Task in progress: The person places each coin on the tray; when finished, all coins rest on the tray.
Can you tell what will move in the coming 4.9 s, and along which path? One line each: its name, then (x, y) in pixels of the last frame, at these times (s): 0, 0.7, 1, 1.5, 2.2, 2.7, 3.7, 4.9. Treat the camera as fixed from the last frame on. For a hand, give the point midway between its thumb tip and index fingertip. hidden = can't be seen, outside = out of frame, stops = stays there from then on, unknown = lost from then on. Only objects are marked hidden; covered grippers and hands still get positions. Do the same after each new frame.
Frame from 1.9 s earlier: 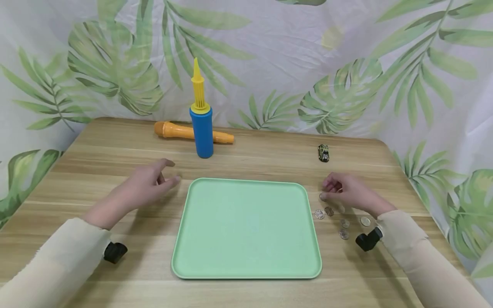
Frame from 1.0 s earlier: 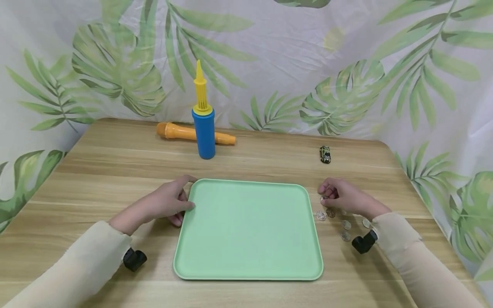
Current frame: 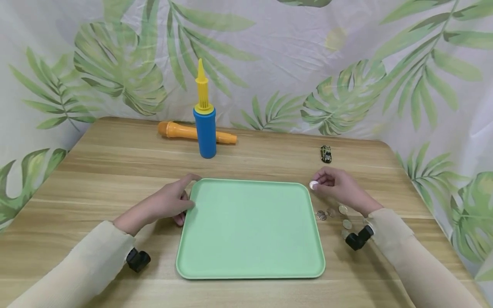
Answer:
silver coin: (313, 185) (261, 188) (238, 194) (212, 195) stops
right hand: (302, 184) (251, 188) (228, 192) (204, 194) (201, 193) (206, 192) (289, 198) (307, 211)

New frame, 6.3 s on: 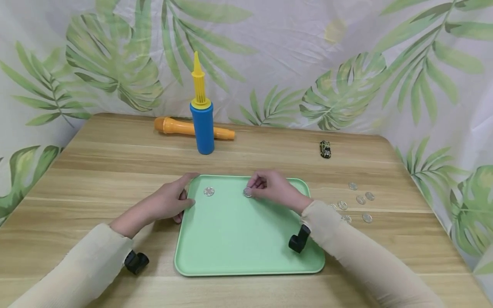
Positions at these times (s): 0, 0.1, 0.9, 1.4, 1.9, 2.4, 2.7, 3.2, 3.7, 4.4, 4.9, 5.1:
silver coin: (247, 192) (242, 192) (229, 190) stops
right hand: (238, 190) (232, 190) (219, 190) (219, 190) (239, 188) (290, 191) (311, 200) (316, 205) stops

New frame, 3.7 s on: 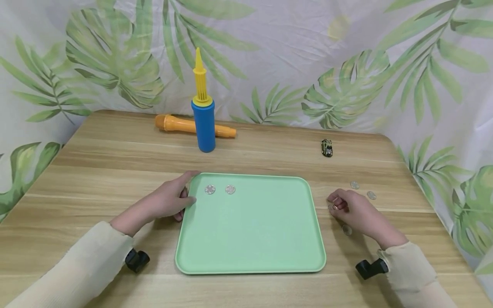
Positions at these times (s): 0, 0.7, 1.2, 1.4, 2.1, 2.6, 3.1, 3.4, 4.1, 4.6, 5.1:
silver coin: (334, 208) (332, 208) (333, 206) (333, 207) (333, 209) (317, 196) (269, 189) (253, 189) stops
right hand: (318, 206) (319, 207) (319, 205) (319, 206) (318, 208) (304, 194) (259, 188) (243, 188) (239, 189) (238, 189) (256, 189)

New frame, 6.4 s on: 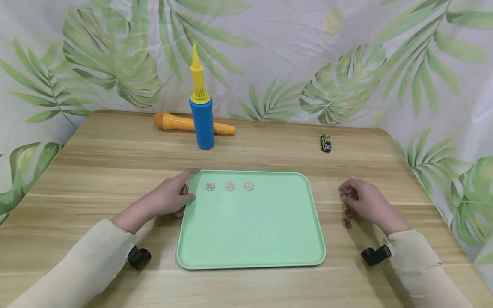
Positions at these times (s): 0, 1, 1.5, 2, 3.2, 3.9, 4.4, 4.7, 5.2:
silver coin: (344, 197) (319, 186) (281, 186) (268, 186) stops
right hand: (329, 194) (307, 185) (270, 186) (257, 185) (260, 183) (331, 174) (340, 176) stops

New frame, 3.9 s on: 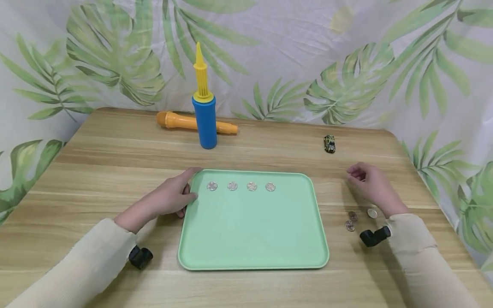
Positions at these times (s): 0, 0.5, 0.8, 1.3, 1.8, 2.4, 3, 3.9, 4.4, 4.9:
silver coin: (357, 180) (357, 179) (357, 179) (358, 180) (348, 180) (301, 183) (287, 187) stops
right hand: (335, 175) (345, 178) (346, 178) (345, 179) (333, 179) (289, 182) (277, 188) (285, 186) (327, 184) (349, 193)

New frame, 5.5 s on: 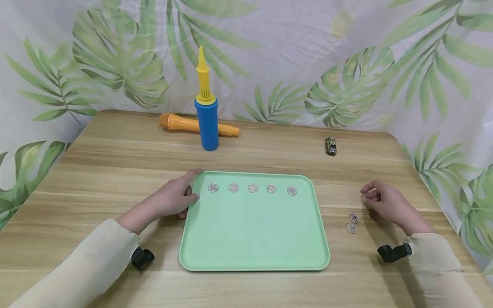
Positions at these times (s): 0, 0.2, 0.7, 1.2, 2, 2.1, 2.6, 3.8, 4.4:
silver coin: (366, 196) (365, 196) (365, 199) (359, 194) (299, 185) (277, 188) (231, 202) (211, 211) (211, 211)
right hand: (351, 196) (350, 196) (350, 197) (345, 193) (288, 185) (267, 188) (224, 200) (203, 208) (224, 210)

